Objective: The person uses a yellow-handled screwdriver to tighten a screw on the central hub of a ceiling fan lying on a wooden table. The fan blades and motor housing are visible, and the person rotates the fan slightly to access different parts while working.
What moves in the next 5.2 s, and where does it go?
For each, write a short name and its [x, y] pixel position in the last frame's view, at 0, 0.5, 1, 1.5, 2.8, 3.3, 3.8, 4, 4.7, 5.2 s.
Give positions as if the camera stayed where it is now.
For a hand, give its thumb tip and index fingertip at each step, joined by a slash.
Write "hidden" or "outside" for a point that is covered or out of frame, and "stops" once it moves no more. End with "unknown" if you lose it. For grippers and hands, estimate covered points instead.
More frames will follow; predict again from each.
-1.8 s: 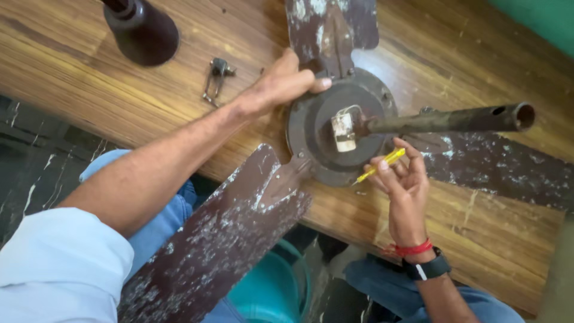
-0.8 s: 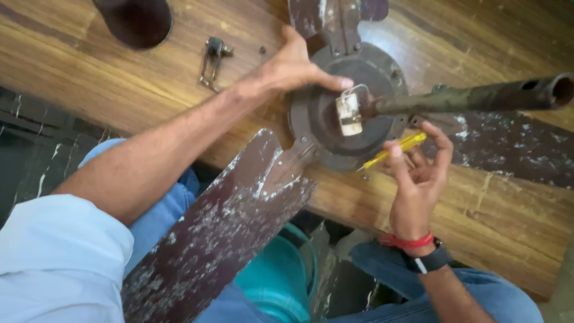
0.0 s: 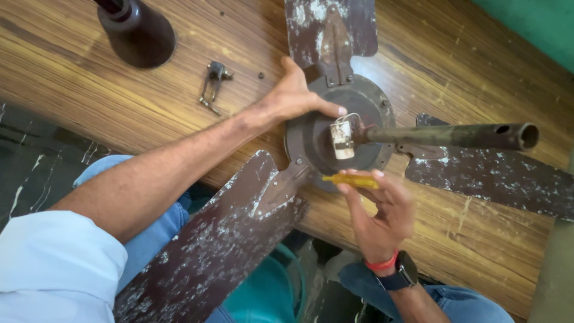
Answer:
yellow-handled screwdriver: [350, 180] [340, 180] [334, 182] [326, 184] [328, 185] stops
right hand: [346, 189]/[376, 172] [339, 187]/[364, 171] [330, 190]/[351, 173] [336, 191]/[340, 177] [339, 195]/[345, 187] [341, 196]/[351, 187] [341, 196]/[353, 185] [340, 197]/[352, 185] [338, 199]/[349, 189] [341, 196]/[352, 186]

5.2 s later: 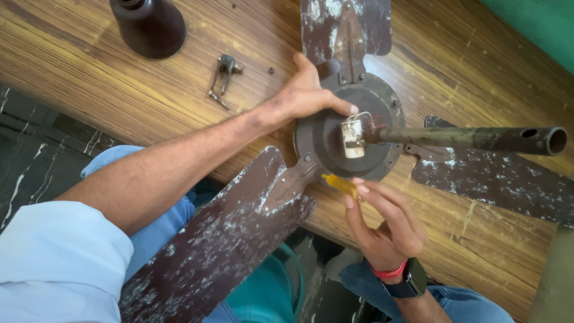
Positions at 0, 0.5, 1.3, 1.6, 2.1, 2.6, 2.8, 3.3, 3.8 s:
yellow-handled screwdriver: [340, 184] [339, 184] [345, 178] [345, 176] [338, 177] [344, 176] [346, 177] [349, 176] [351, 177]
left hand: [349, 109]/[298, 61] [350, 113]/[310, 61] [300, 172]/[318, 111] [301, 171]/[315, 106] [306, 166]/[324, 124] [318, 156]/[330, 128] [315, 160]/[323, 137] [314, 171]/[322, 105] [315, 170]/[319, 109]
right hand: [349, 196]/[361, 185] [352, 195]/[361, 187] [358, 186]/[371, 176] [358, 185]/[370, 178] [340, 185]/[361, 178] [346, 184]/[361, 178] [347, 185]/[365, 176] [351, 185]/[370, 174] [355, 186]/[374, 173]

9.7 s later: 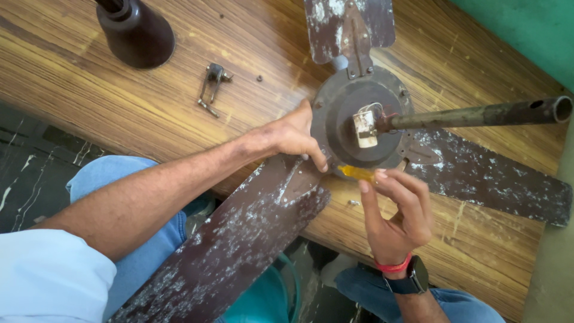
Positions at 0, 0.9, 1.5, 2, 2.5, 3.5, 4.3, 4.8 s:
left hand: [323, 168]/[313, 110] [322, 168]/[315, 112] [323, 168]/[314, 113] [320, 169]/[323, 110] [319, 168]/[329, 117] [315, 171]/[329, 136] [316, 170]/[326, 130] [317, 169]/[323, 126]
right hand: [366, 183]/[382, 173] [369, 183]/[383, 172] [369, 186]/[382, 178] [354, 185]/[374, 177] [352, 179]/[377, 167] [355, 182]/[377, 166] [357, 183]/[375, 166] [354, 185]/[370, 172]

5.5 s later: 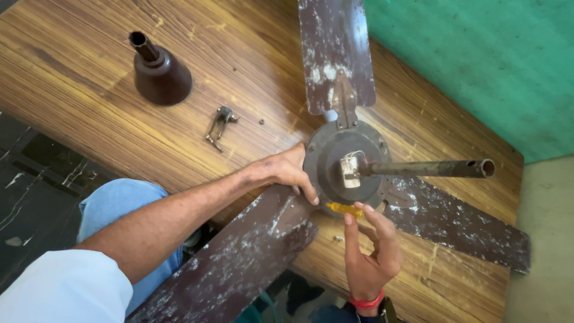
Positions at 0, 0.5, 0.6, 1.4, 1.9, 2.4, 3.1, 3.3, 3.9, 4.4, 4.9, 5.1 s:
left hand: [313, 201]/[322, 176] [314, 201]/[323, 171] [314, 201]/[322, 171] [314, 200]/[323, 175] [314, 201]/[319, 170] [313, 201]/[322, 171] [314, 201]/[321, 169] [313, 200]/[325, 159] stops

